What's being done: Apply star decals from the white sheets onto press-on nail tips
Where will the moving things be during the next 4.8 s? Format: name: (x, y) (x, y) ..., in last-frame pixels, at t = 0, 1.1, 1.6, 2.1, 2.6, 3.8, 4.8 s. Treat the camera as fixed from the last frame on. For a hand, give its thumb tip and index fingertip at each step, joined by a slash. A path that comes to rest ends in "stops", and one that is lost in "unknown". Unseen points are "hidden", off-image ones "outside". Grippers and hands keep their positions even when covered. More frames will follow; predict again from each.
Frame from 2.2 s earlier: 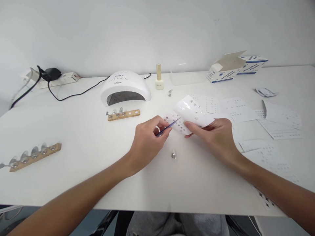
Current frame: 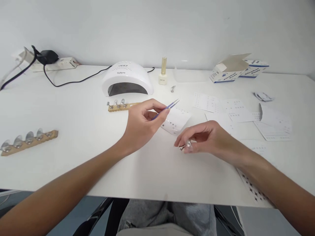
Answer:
purple tweezers: (165, 109) (169, 123) (169, 124) (169, 124) (169, 123) (157, 108) (157, 102)
nail tip on a small metal stand: (186, 146) (186, 121) (186, 121) (186, 121) (185, 121) (182, 132) (183, 129)
left hand: (168, 111)/(168, 115) (174, 123)/(174, 126) (174, 124)/(173, 127) (173, 124)/(173, 127) (173, 123)/(173, 127) (163, 89)/(162, 96) (166, 97)/(163, 100)
right hand: (180, 152)/(180, 148) (184, 124)/(182, 116) (184, 123)/(182, 116) (184, 123)/(182, 116) (184, 121)/(182, 119) (180, 136)/(178, 132) (182, 132)/(178, 133)

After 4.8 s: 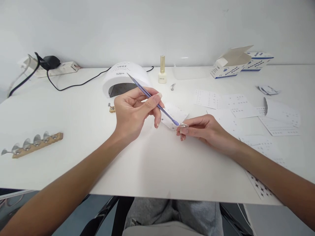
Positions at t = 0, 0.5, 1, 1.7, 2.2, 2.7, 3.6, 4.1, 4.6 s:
purple tweezers: (154, 101) (154, 101) (155, 102) (156, 104) (154, 103) (151, 99) (151, 99) (150, 99) (149, 116)
nail tip on a small metal stand: (183, 127) (183, 127) (183, 128) (183, 129) (184, 130) (185, 128) (175, 147) stops
left hand: (163, 95)/(160, 99) (162, 94)/(158, 98) (166, 98)/(161, 100) (166, 99)/(160, 102) (164, 95)/(158, 99) (162, 94)/(159, 98) (162, 94)/(158, 97) (161, 92)/(156, 97) (160, 108)/(157, 113)
right hand: (182, 130)/(178, 132) (181, 131)/(178, 132) (182, 131)/(178, 132) (182, 132)/(178, 133) (182, 132)/(179, 132) (183, 133)/(180, 131) (174, 151)/(173, 148) (174, 153)/(174, 148) (188, 124)/(187, 130)

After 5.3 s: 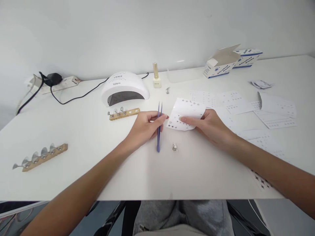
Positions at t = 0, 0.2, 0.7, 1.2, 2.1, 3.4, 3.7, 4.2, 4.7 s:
purple tweezers: (159, 127) (154, 125) (167, 128) (167, 128) (168, 127) (168, 126) (168, 127) (168, 127) (162, 117)
left hand: (170, 116)/(168, 123) (165, 113)/(165, 114) (171, 127)/(164, 133) (171, 127)/(164, 133) (172, 127)/(165, 133) (171, 125)/(169, 132) (172, 127)/(170, 131) (172, 126)/(169, 132) (164, 118)/(164, 124)
right hand: (181, 119)/(181, 120) (182, 118)/(183, 123) (182, 120)/(190, 128) (181, 119)/(186, 126) (181, 117)/(186, 126) (182, 119)/(188, 128) (182, 120)/(199, 129) (182, 119)/(204, 127) (196, 107)/(214, 122)

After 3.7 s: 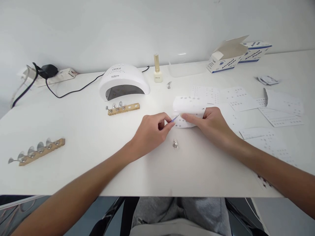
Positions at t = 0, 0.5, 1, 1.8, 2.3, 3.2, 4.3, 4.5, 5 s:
purple tweezers: (169, 123) (169, 123) (162, 112) (161, 112) (167, 112) (168, 121) stops
white star decal sheet: (188, 112) (189, 110) (190, 113) (189, 104) stops
nail tip on a small metal stand: (175, 144) (175, 144) (175, 144) (176, 146) (180, 126) (182, 117) stops
left hand: (173, 123)/(171, 128) (173, 123)/(170, 128) (164, 114)/(165, 120) (163, 112)/(165, 119) (168, 114)/(168, 121) (170, 121)/(168, 126) stops
right hand: (183, 116)/(201, 126) (184, 115)/(207, 124) (199, 102)/(217, 119) (174, 148)/(174, 148) (179, 127)/(180, 127) (186, 117)/(183, 117) stops

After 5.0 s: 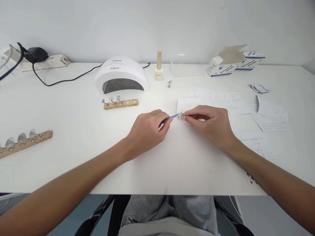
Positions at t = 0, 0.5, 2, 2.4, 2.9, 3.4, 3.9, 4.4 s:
purple tweezers: (168, 119) (168, 118) (153, 96) (154, 104) (155, 106) (155, 107) (153, 105) (143, 99)
nail tip on a small metal stand: (182, 116) (181, 116) (174, 133) (174, 131) (174, 130) (174, 130) (174, 130) (177, 125)
left hand: (169, 119)/(167, 125) (169, 118)/(166, 124) (164, 97)/(164, 95) (169, 112)/(175, 112) (167, 114)/(178, 118) (168, 115)/(178, 117) (168, 114)/(178, 118) (163, 107)/(170, 104)
right hand: (186, 116)/(183, 117) (186, 116)/(183, 117) (174, 136)/(174, 133) (174, 133)/(175, 133) (174, 131)/(176, 132) (174, 132)/(175, 133) (174, 132)/(175, 133) (175, 128)/(177, 126)

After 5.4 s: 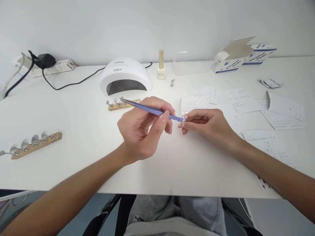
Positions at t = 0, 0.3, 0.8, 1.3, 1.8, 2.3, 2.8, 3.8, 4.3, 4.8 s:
purple tweezers: (154, 111) (153, 111) (155, 113) (155, 112) (155, 112) (151, 108) (154, 111) (154, 110) (141, 97) (145, 98)
nail tip on a small metal stand: (184, 119) (184, 117) (182, 124) (183, 118) (182, 122) (185, 122) (186, 121) (186, 122) (183, 125) (175, 146)
left hand: (171, 115)/(179, 116) (169, 116)/(181, 116) (171, 117)/(183, 118) (170, 117)/(182, 117) (172, 117)/(186, 116) (168, 114)/(177, 113) (173, 116)/(179, 121) (171, 116)/(182, 119) (160, 103)/(168, 102) (159, 101)/(166, 104)
right hand: (181, 125)/(183, 124) (183, 123)/(183, 121) (179, 128)/(182, 126) (182, 123)/(184, 122) (180, 128)/(183, 125) (182, 123)/(185, 122) (182, 122)/(184, 121) (183, 123)/(185, 123) (181, 128)/(182, 123) (174, 149)/(174, 147)

